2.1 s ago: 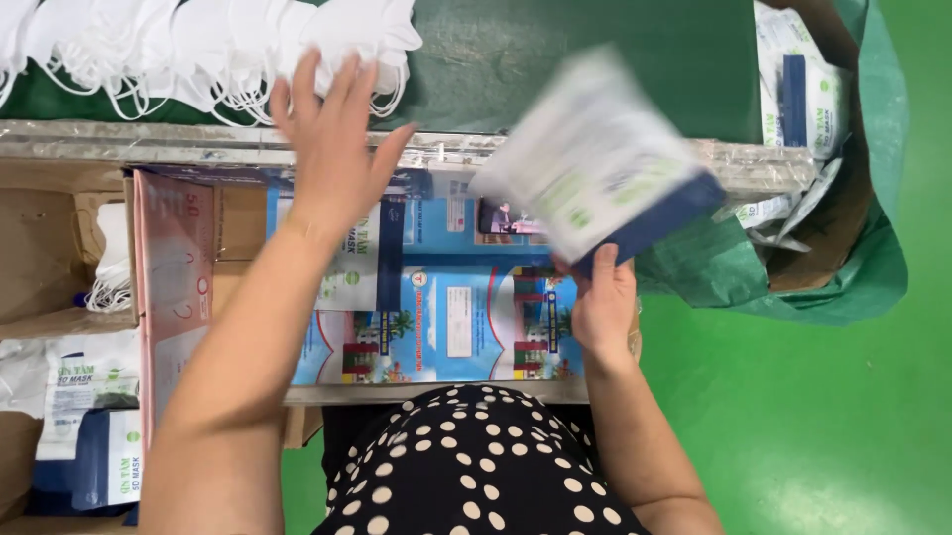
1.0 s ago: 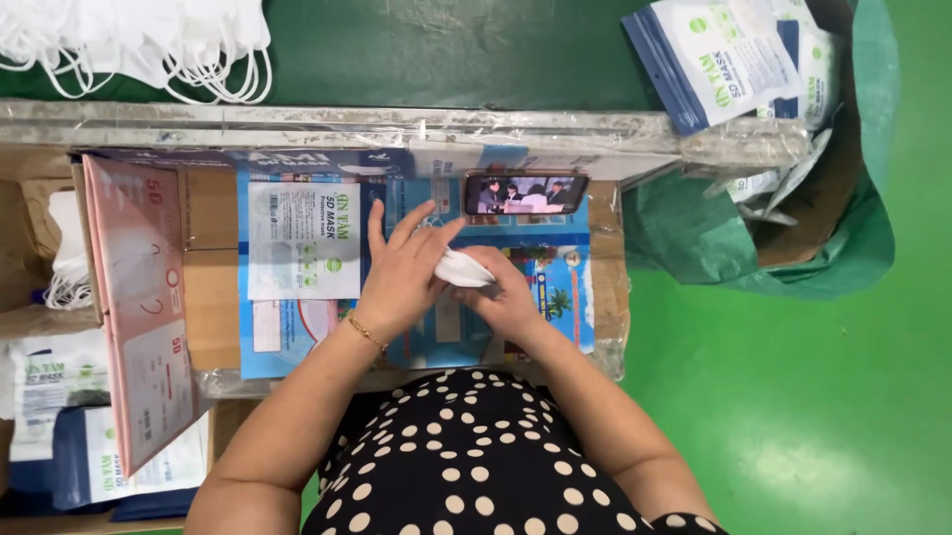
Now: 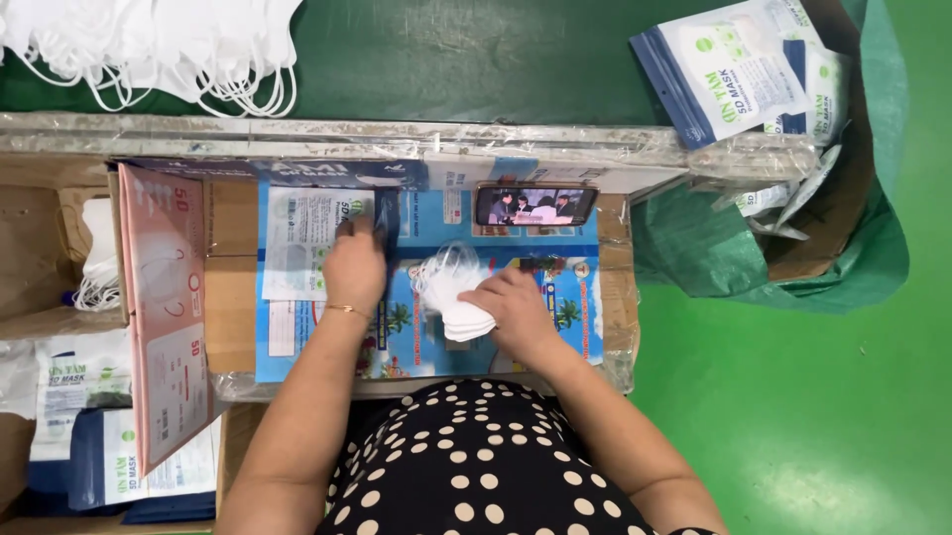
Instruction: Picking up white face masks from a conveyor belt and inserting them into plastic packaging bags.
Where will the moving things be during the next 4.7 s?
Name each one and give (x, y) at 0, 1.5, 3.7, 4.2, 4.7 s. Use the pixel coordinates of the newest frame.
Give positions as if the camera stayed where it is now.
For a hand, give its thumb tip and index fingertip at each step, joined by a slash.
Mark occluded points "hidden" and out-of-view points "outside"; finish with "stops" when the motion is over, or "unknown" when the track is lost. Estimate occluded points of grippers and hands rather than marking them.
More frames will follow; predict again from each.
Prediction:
white and navy mask bag: (324, 241) (425, 330) hidden hidden (761, 78)
stack of empty mask bags: (126, 455) (126, 455) (129, 416) outside outside
left hand: (381, 239)/(368, 231) (439, 299)/(427, 280) (102, 440)/(126, 440) outside outside
right hand: (482, 320)/(460, 297) (472, 301)/(470, 270) unknown

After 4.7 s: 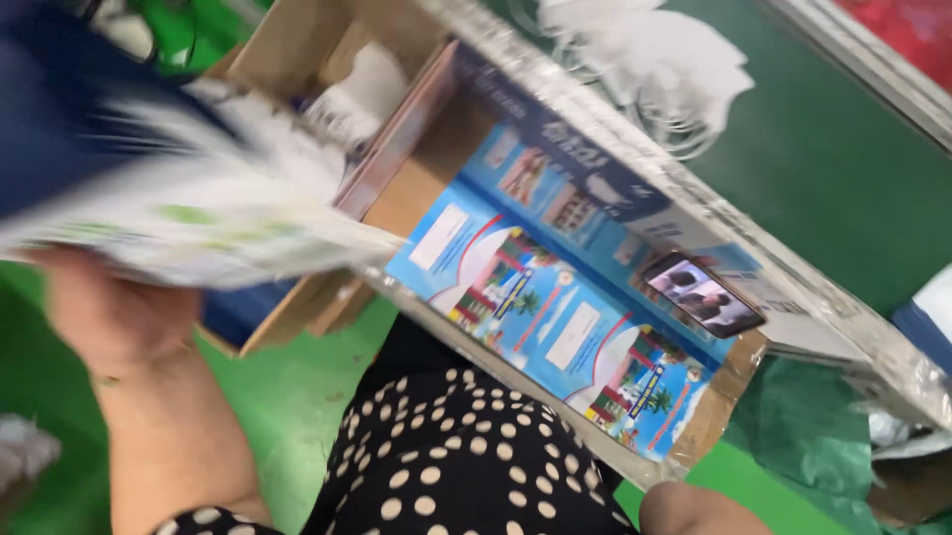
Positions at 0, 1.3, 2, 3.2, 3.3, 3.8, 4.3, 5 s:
stack of empty mask bags: (164, 186) (523, 252) (511, 219) stops
bunch of white face masks: (687, 71) (687, 71) (687, 71) (786, 236) (718, 310) (601, 354) (636, 412) (587, 360)
white and navy mask bag: hidden hidden hidden hidden hidden (524, 227) (527, 227) (591, 264)
left hand: (80, 261)/(111, 179) (542, 244)/(549, 218) (590, 377)/(594, 355) (746, 244)/(762, 216) (694, 309)/(708, 284) (570, 366)/(635, 311) (554, 281)/(575, 258) (584, 300)/(573, 294)
right hand: (652, 528)/(661, 517) (595, 415)/(597, 412) (588, 374)/(592, 364) (656, 377)/(671, 349) (712, 390)/(699, 339) (581, 369)/(617, 333) (635, 391)/(626, 369) (594, 368)/(614, 336)

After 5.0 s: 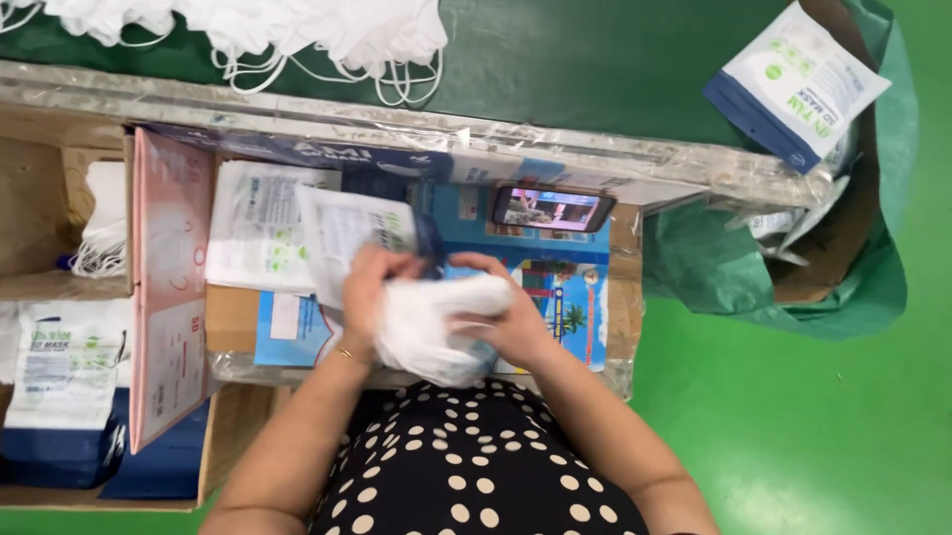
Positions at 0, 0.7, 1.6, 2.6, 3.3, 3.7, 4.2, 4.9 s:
bunch of white face masks: (439, 320) (476, 283) hidden hidden hidden hidden hidden hidden
white and navy mask bag: (364, 238) (436, 321) (478, 283) (811, 135) stops
bunch of white face masks: (387, 33) (387, 33) (387, 33) (514, 292) (466, 333) (490, 332) (538, 316) (503, 297)
single white face mask: hidden hidden hidden (528, 241) (488, 262) (488, 262) (471, 252) hidden
left hand: (411, 264)/(398, 265) (440, 302)/(435, 265) (450, 248)/(448, 234) (494, 292)/(505, 273) (440, 345)/(452, 317) (449, 351)/(467, 302) (461, 291)/(452, 277) (457, 313)/(485, 252)
right hand: (453, 321)/(461, 279) (473, 326)/(464, 298) (532, 282)/(531, 289) (517, 311)/(515, 285) (476, 349)/(483, 320) (480, 351)/(487, 321) (544, 316)/(531, 296) (489, 319)/(500, 279)

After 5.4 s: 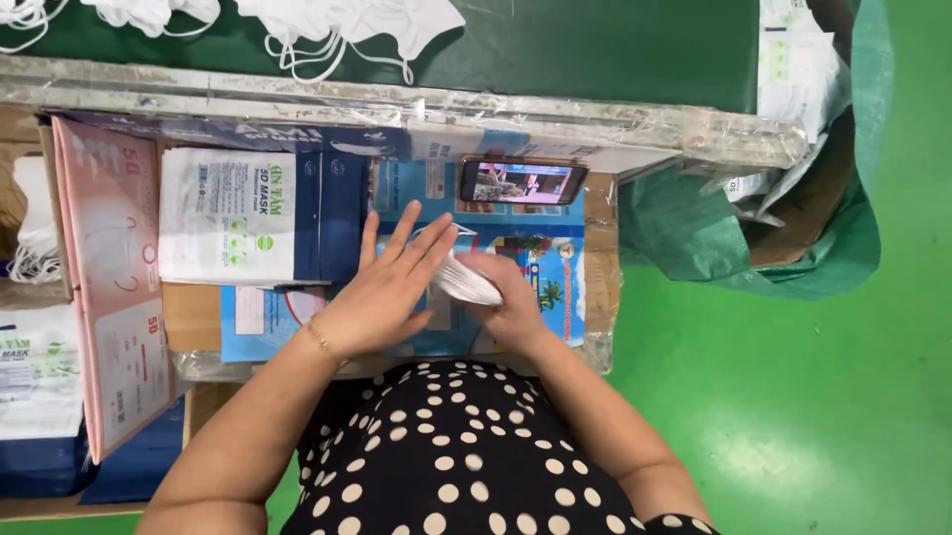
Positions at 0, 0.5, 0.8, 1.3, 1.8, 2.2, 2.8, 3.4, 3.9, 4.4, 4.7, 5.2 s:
bunch of white face masks: (467, 279) (566, 349) (464, 252) (458, 262) (459, 281) hidden hidden hidden hidden hidden hidden hidden
white and navy mask bag: (256, 215) (243, 212) (249, 209) (361, 221) (416, 317) (426, 319) (473, 246) (864, 30) (864, 30) hidden hidden hidden
bunch of white face masks: (372, 22) (372, 22) (372, 22) (372, 22) (372, 22) (372, 22) (372, 22) outside (439, 208) (361, 183) (441, 227) (441, 233)
left hand: (428, 309)/(452, 226) (318, 222)/(314, 190) (306, 210)/(297, 198) (404, 266)/(398, 257) (423, 293)/(419, 262) (441, 308)/(438, 284) (426, 200)/(424, 175) outside (413, 237)/(424, 198) (342, 203)/(355, 185) (407, 250)/(409, 227) (391, 235)/(407, 232)
right hand: (457, 295)/(465, 251) (522, 316)/(504, 297) (489, 274)/(485, 252) (444, 260)/(454, 238) (451, 311)/(443, 290) (460, 321)/(451, 300) (559, 259)/(543, 243) (596, 254)/(582, 245) (477, 254)/(484, 199) (494, 272)/(492, 254) (501, 244)/(505, 216) (504, 251)/(496, 236)

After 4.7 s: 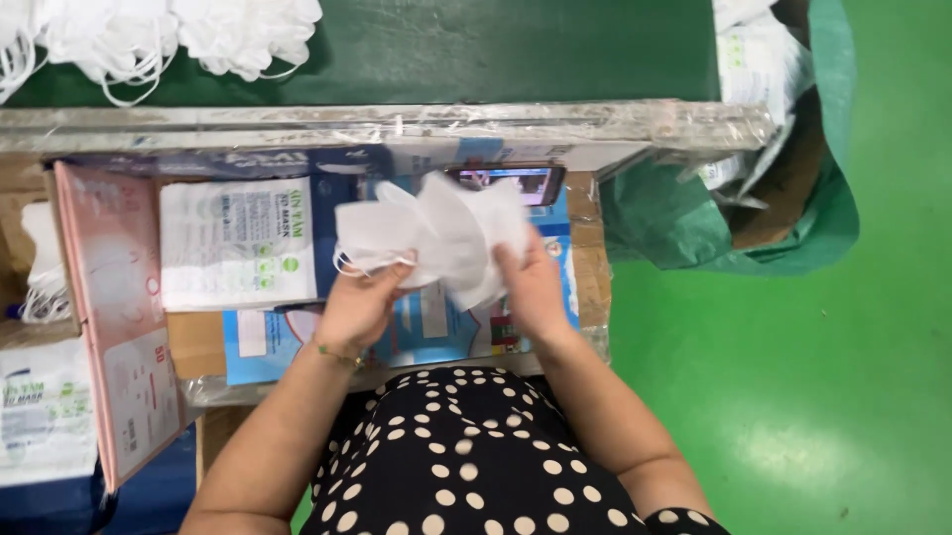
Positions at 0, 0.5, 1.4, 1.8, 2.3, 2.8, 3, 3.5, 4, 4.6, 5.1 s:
bunch of white face masks: (434, 238) (435, 243) (479, 250) (439, 260) (440, 252) (459, 305) (455, 301) (454, 259) (399, 288) (450, 271) hidden
white and navy mask bag: hidden hidden hidden hidden hidden (240, 244) (240, 244) (249, 229) (341, 225) (409, 312) (430, 326)
left hand: (404, 262)/(405, 240) (388, 248)/(404, 245) (317, 235)/(331, 227) (397, 265)/(411, 262) (387, 288)/(357, 248) (446, 307)/(462, 254) (356, 266)/(359, 230) (344, 242)/(334, 232) (392, 264)/(381, 268) (418, 266)/(409, 248) (446, 317)/(440, 294)
right hand: (493, 250)/(496, 224) (497, 258)/(490, 244) (519, 248)/(513, 236) (475, 264)/(464, 250) (468, 278)/(468, 249) (459, 307)/(451, 282) (500, 309)/(483, 293) (476, 289)/(466, 257) (425, 295)/(424, 270) (445, 311)/(437, 286) (450, 326)/(452, 304)

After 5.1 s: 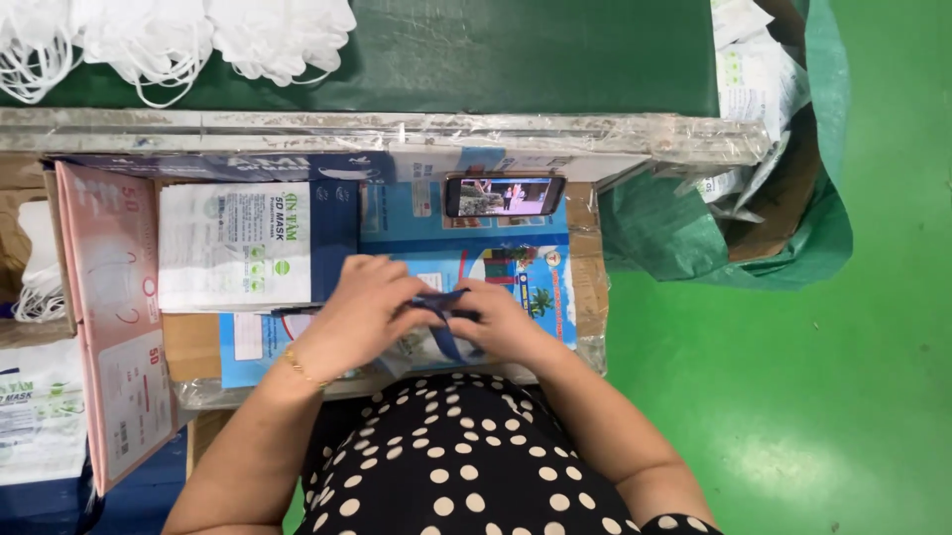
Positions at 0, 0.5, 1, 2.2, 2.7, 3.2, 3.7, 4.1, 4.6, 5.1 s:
white and navy mask bag: (424, 334) (428, 327) (726, 56) stops
bunch of white face masks: (283, 36) (283, 36) outside (513, 316) (439, 296) (452, 301) (473, 273) hidden hidden hidden
white and navy mask bag: hidden (196, 249) (196, 249) (232, 238) (254, 234) (305, 233) (370, 255) (424, 326) (435, 309) (589, 153)
left hand: (440, 323)/(434, 301) (436, 287)/(433, 281) (420, 51)/outside (334, 254)/(328, 223) (330, 238)/(317, 246) (388, 258)/(373, 266) (434, 290)/(423, 289) (447, 304)/(438, 292) (440, 294)/(439, 286) (352, 115)/(308, 28)
right hand: (443, 332)/(445, 310) (481, 304)/(472, 295) (575, 253)/(560, 236) (519, 304)/(507, 281) (465, 316)/(451, 294) (470, 309)/(466, 277) (458, 282)/(458, 269) (456, 332)/(442, 318) (455, 305)/(453, 277) (605, 230)/(591, 217)

